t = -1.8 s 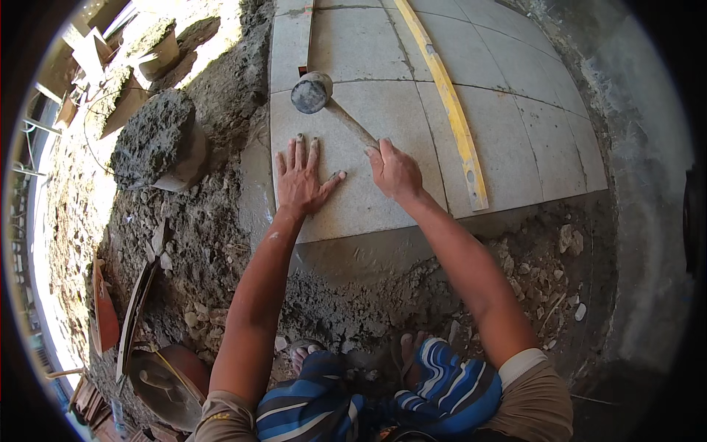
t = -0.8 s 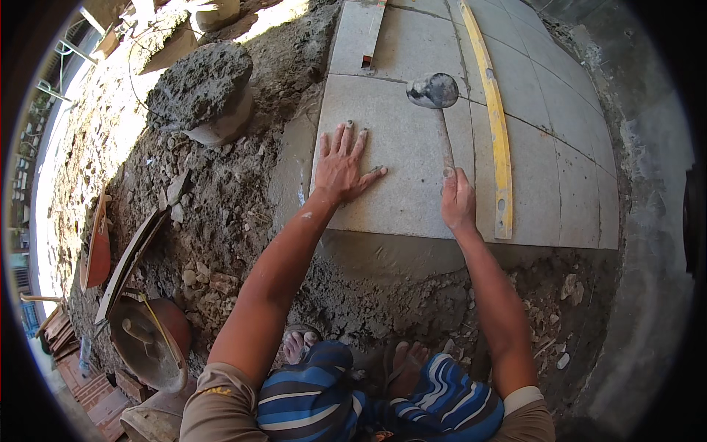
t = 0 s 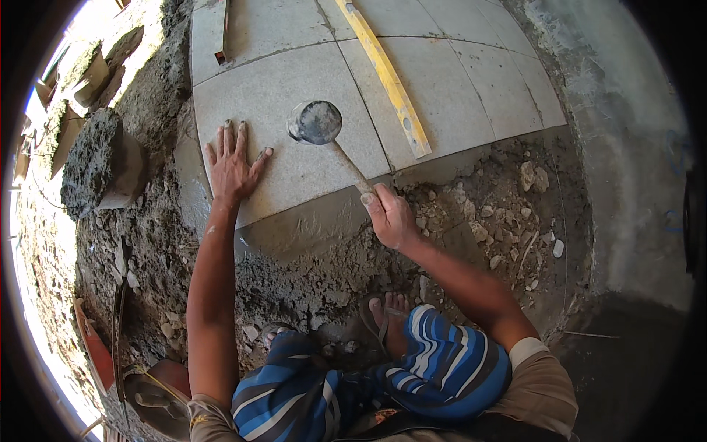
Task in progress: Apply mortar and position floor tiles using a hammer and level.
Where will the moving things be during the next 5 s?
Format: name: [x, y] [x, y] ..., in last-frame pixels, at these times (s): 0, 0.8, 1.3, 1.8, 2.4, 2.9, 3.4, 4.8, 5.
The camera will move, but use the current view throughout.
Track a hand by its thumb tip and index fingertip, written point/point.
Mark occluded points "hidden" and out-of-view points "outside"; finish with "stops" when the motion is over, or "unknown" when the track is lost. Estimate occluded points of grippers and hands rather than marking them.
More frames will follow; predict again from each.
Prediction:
rubber mallet with wooden handle: [335, 148] [345, 183] [339, 147] [301, 112] [265, 89] [266, 93] [253, 76] [278, 97] [280, 94]
right hand: [366, 196]/[373, 199] [381, 218]/[389, 218] [369, 186]/[379, 192] [335, 143]/[350, 152] [298, 124]/[314, 131] [298, 120]/[314, 126] [285, 115]/[299, 121] [319, 135]/[336, 139] [314, 129]/[331, 136]

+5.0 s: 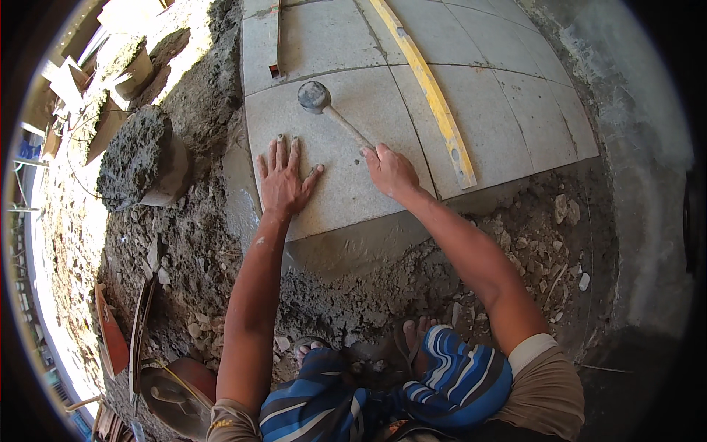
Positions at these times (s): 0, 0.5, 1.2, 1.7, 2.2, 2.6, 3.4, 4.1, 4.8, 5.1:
rubber mallet with wooden handle: [333, 114] [385, 183] [402, 176] [408, 159] [382, 141] [375, 149] [368, 170] [399, 158] [519, 197] [524, 210]
right hand: [365, 151]/[380, 159] [417, 230]/[427, 234] [428, 220]/[438, 224] [434, 201]/[440, 210] [412, 182]/[422, 189] [407, 190]/[421, 194] [403, 211]/[416, 215] [427, 202]/[433, 214] [520, 211]/[507, 222] [525, 213]/[511, 220]

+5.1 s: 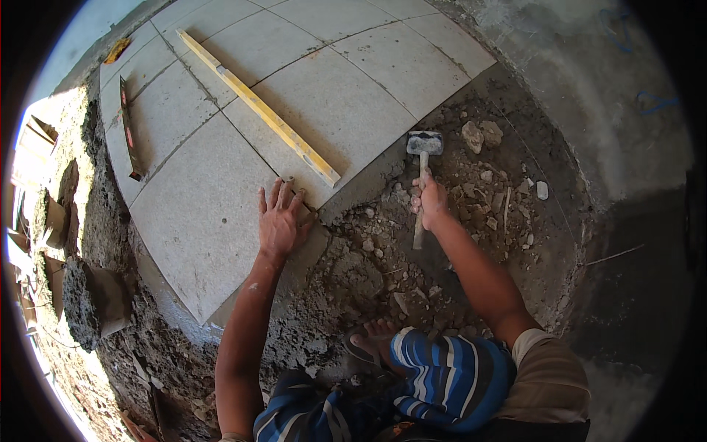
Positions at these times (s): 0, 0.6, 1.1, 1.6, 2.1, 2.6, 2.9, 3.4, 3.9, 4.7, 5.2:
rubber mallet with wooden handle: [424, 167] [428, 167] [412, 162] [401, 147] [401, 140] [392, 141] [399, 150] [386, 153] [387, 149] [249, 170] [261, 158]
left hand: [313, 219]/[302, 189] [315, 221]/[307, 191] [318, 214]/[310, 190] [312, 219]/[307, 191] [311, 221]/[305, 192] [315, 220]/[309, 192] [265, 202]/[246, 177] [240, 217]/[204, 205] [232, 215]/[197, 205] [228, 221]/[193, 210] [225, 222]/[192, 212]
right hand: [426, 170]/[416, 183] [430, 171]/[419, 185] [414, 163]/[403, 178] [402, 152]/[395, 167] [403, 148]/[390, 161] [392, 146]/[384, 159] [402, 158]/[393, 171] [389, 162]/[383, 177] [390, 156]/[386, 170] [274, 186]/[279, 171] [283, 180]/[292, 162]

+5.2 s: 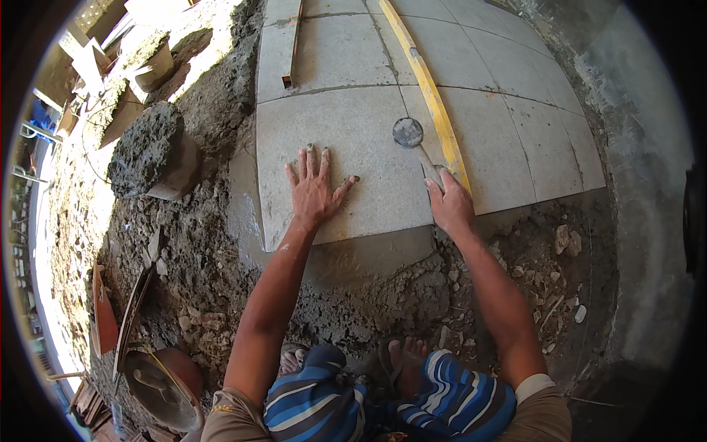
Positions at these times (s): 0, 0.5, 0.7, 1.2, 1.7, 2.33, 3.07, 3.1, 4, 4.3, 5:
rubber mallet with wooden handle: [421, 151] [490, 136] [420, 83] [293, 132] [290, 127] [314, 135] [501, 147] [500, 147] hidden hidden hidden
left hand: [353, 180]/[324, 149] [318, 184]/[287, 158] [317, 188]/[286, 160] [323, 189]/[290, 160] [322, 190]/[291, 162] [319, 189]/[287, 161] [344, 196]/[316, 160] [345, 195]/[317, 159] [343, 192]/[314, 157] [318, 222]/[292, 185] [255, 246]/[233, 216]
right hand: [430, 181]/[441, 172] [498, 160]/[504, 160] [443, 118]/[444, 116] [316, 151]/[327, 143] [315, 149]/[327, 144] [347, 161]/[355, 163] [510, 168]/[510, 173] [510, 169]/[510, 173] [460, 87]/[462, 80] [356, 62]/[372, 53] [313, 70]/[328, 51]

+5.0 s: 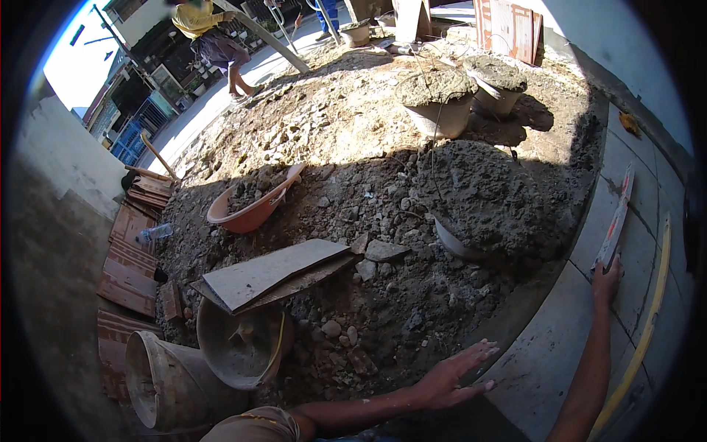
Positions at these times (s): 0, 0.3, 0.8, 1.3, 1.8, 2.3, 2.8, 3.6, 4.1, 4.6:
silver spirit level with red markings: [620, 212] [620, 217] [579, 293] [563, 297] [555, 324] [540, 340] stops
left hand: [486, 386]/[496, 346] [486, 385]/[493, 348] [499, 402]/[510, 365] [493, 426]/[510, 390] [481, 408]/[492, 376] [490, 365]/[492, 339] [477, 357]/[479, 331] [431, 284]/[428, 265] [420, 272]/[418, 256] [468, 359]/[498, 343]
right hand: [603, 260]/[621, 254] [604, 261]/[615, 258] [528, 368]/[547, 360] [511, 363]/[541, 358] [503, 375]/[516, 374] [488, 390]/[508, 392] [546, 397]/[556, 393] [550, 422]/[559, 414] unknown

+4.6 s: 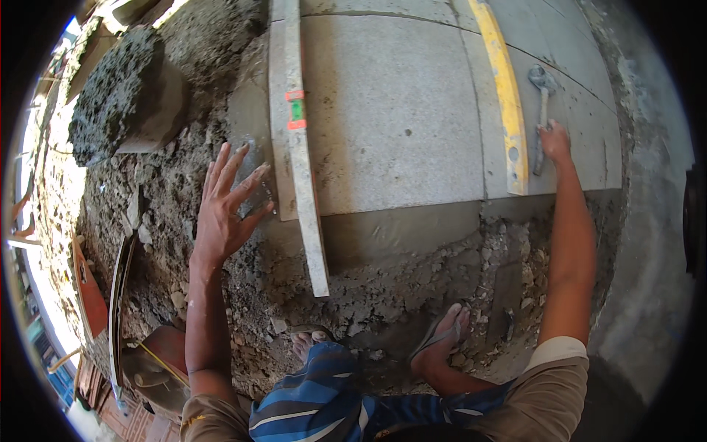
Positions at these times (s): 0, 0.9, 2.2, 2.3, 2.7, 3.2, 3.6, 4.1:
silver spirit level with red markings: [297, 113] [308, 116] [299, 24] stops
rectangular steel trowel with dark handle: [506, 306] [514, 308] [474, 289] [431, 286] [351, 251] [373, 242] [510, 234] [502, 268]
left hand: [264, 204]/[265, 164] [327, 179]/[297, 178] [230, 212]/[216, 194] [228, 231]/[216, 216] [229, 269]/[217, 255] [240, 259]/[226, 241] [245, 267]/[230, 250] [256, 258]/[244, 238]
right hand: [539, 128]/[547, 124] [497, 315]/[504, 302] [502, 289]/[517, 282] [462, 274]/[471, 254] [355, 221]/[379, 204] [352, 211]/[375, 200] [508, 209]/[525, 202] [506, 251]/[512, 236]

